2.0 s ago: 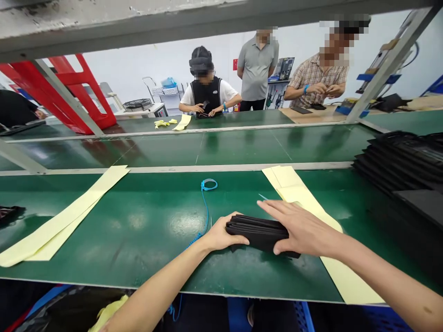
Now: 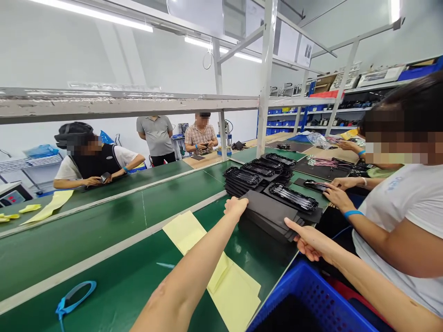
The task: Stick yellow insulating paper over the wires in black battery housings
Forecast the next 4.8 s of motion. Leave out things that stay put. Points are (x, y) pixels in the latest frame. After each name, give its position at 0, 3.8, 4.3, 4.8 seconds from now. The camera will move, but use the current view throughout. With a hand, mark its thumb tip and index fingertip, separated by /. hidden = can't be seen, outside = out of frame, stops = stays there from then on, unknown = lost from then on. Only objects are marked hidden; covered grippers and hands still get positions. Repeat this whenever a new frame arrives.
blue anti-static wrist strap: (76, 297) (76, 297) outside outside

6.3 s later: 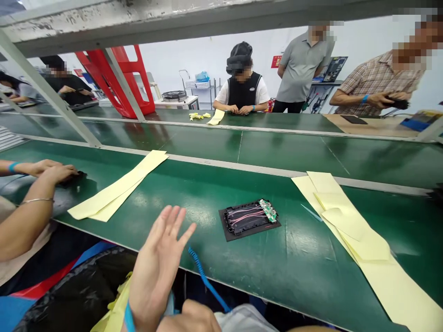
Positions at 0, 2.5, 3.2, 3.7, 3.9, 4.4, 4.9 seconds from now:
black battery housing with wires and circuit board: (249, 219) (275, 228) (272, 226) (276, 227) stops
left hand: (168, 218)/(171, 205) (257, 214)/(261, 217) (254, 219)/(258, 222) (264, 221)/(263, 223) (272, 233)/(269, 235) (265, 225)/(266, 228) (267, 223)/(266, 221)

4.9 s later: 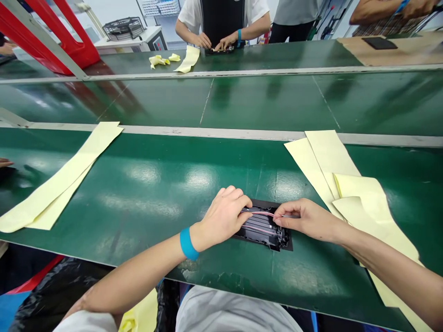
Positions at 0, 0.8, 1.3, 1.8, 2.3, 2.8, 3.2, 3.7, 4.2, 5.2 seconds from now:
left hand: (249, 213)/(248, 209) (240, 213)/(239, 218) (242, 228)/(242, 223) (234, 227)/(236, 227) (234, 223)/(234, 218) (233, 223)/(235, 219) (234, 222)/(238, 220) (245, 216)/(243, 217) (252, 218)/(250, 221) (271, 272)/(264, 224)
right hand: (273, 221)/(275, 227) (272, 217)/(270, 223) (275, 221)/(268, 222) (269, 216)/(269, 222) (270, 218)/(269, 223) (272, 222)/(268, 222) (273, 219)/(269, 221) (276, 220)/(271, 220) (281, 227)/(273, 229) (294, 222)/(284, 212)

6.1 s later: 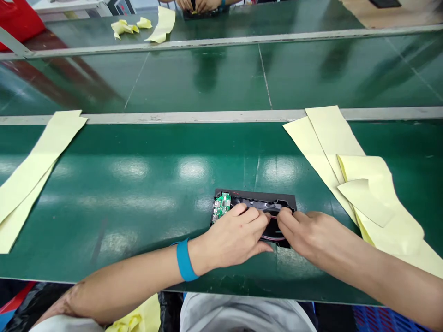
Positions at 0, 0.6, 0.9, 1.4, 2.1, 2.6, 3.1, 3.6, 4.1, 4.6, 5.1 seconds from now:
left hand: (272, 253)/(267, 217) (269, 247)/(271, 217) (261, 231)/(271, 218) (265, 222)/(270, 218) (262, 220)/(269, 216) (260, 226)/(264, 218) (276, 265)/(265, 223) (277, 267)/(265, 223) (272, 264)/(264, 222) (269, 253)/(265, 222) (253, 244)/(265, 222)
right hand: (300, 223)/(287, 225) (298, 238)/(279, 233) (295, 235)/(278, 232) (301, 240)/(282, 238) (284, 223)/(276, 215) (292, 224)/(278, 219) (297, 231)/(280, 222) (304, 231)/(281, 229) (299, 231)/(283, 234) (282, 212)/(275, 214) (300, 213)/(295, 221)

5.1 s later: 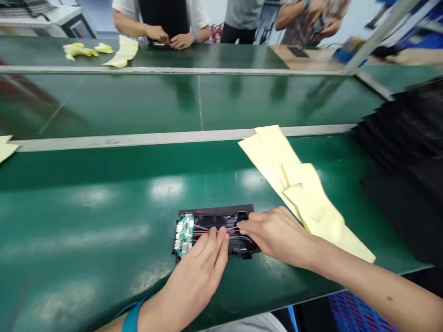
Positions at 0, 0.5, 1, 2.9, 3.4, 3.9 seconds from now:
black battery housing with wires and circuit board: (213, 232) (219, 231) (218, 232) (226, 239) stops
folded yellow paper strip: (313, 201) (313, 201) (313, 201) hidden hidden (298, 264)
small yellow paper piece: (302, 201) (311, 203) (334, 208) hidden hidden hidden
left hand: (223, 264)/(232, 239) (216, 263)/(233, 239) (219, 261)/(232, 239) (266, 290)/(232, 239) (245, 273)/(233, 240) (240, 265)/(236, 237)
right hand: (259, 225)/(257, 232) (307, 192)/(305, 192) (332, 201)/(337, 205) unknown

